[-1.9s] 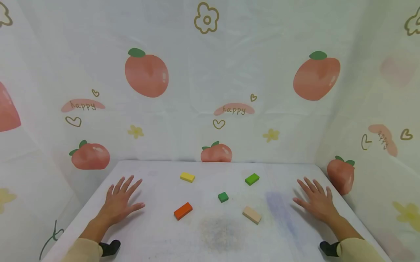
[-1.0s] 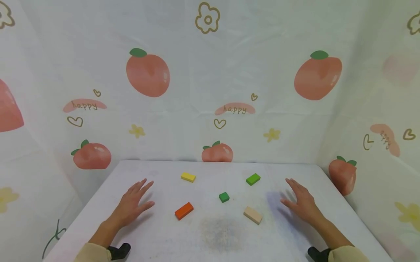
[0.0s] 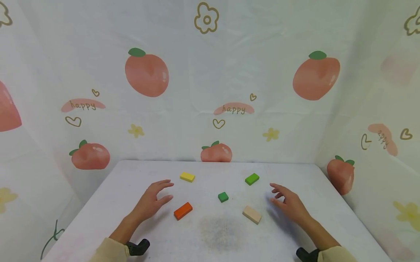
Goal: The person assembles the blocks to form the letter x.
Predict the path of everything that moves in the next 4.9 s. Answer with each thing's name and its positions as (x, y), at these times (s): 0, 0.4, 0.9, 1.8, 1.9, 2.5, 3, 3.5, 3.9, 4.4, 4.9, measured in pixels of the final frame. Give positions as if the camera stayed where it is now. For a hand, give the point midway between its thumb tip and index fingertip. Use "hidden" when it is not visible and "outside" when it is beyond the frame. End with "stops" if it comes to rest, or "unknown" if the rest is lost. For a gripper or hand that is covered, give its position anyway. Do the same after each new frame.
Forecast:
plain wooden block: (252, 214) (252, 214) (252, 214) (252, 214) (252, 214) (252, 214) (252, 214) (249, 213) (247, 211) (247, 208) (245, 201)
left hand: (170, 192) (180, 193) (192, 196) (208, 195) (209, 195) (218, 195) (222, 196) stops
right hand: (270, 193) (264, 195) (258, 198) (250, 202) (249, 203) (244, 211) (244, 213) (246, 216) (244, 214) (245, 211) (243, 203)

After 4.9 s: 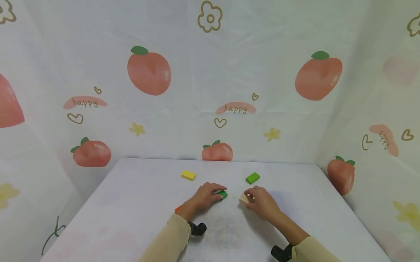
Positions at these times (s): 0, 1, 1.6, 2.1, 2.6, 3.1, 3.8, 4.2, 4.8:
plain wooden block: (246, 200) (241, 198) (237, 199) (233, 200) (230, 200) stops
left hand: (222, 195) (223, 196) (222, 195) (222, 195) (222, 195) (222, 195) (223, 196) (222, 193) (211, 188)
right hand: (244, 202) (238, 199) (234, 200) (231, 201) (228, 201) (227, 202) (225, 202) (226, 198) (229, 192)

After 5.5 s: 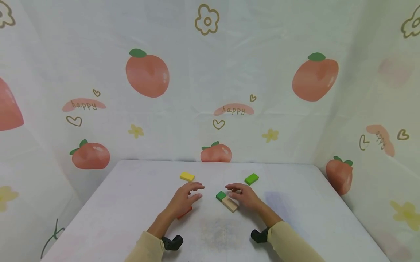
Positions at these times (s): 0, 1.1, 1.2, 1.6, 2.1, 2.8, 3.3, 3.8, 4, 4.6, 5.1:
orange block: (184, 213) (184, 213) (184, 213) (184, 213) (184, 213) (185, 209) (185, 210) (186, 210) (186, 210) (188, 209) (191, 206)
left hand: (201, 193) (194, 198) (193, 199) (192, 203) (191, 208) (189, 211) (187, 212) (186, 212) (186, 212) (189, 210) (191, 207)

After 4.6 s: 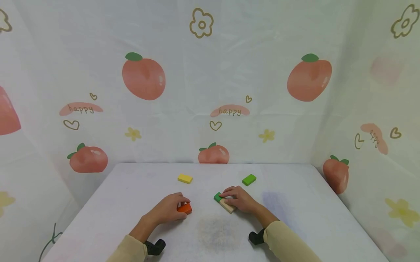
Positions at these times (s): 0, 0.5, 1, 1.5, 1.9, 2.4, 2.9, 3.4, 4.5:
orange block: (184, 210) (187, 207) (189, 204) (194, 203) (198, 202) (201, 202) (205, 202) (208, 203) (211, 203)
left hand: (186, 211) (189, 209) (192, 204) (196, 203) (200, 202) (204, 201) (207, 202) (210, 204) (212, 205)

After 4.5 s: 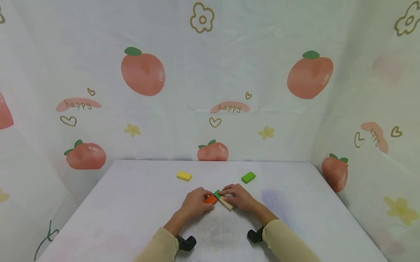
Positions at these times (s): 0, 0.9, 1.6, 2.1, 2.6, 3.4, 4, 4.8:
left hand: (212, 202) (212, 202) (211, 196) (198, 184) (192, 181) (185, 177) (184, 178) (183, 181)
right hand: (220, 198) (219, 198) (219, 197) (216, 202) (215, 206) stops

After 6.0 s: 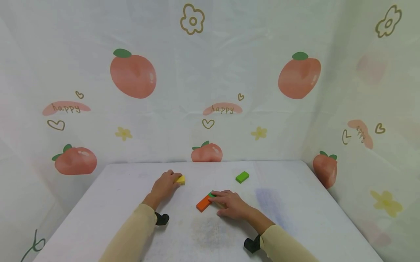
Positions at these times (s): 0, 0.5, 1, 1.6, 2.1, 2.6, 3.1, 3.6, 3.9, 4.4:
yellow block: (180, 179) (181, 179) (184, 179) (186, 179) (189, 179) (192, 181) (195, 182) (196, 183) (197, 185) (199, 187)
left hand: (178, 182) (180, 182) (183, 182) (185, 182) (188, 180) (191, 182) (194, 184) (195, 185) (196, 187) (199, 190)

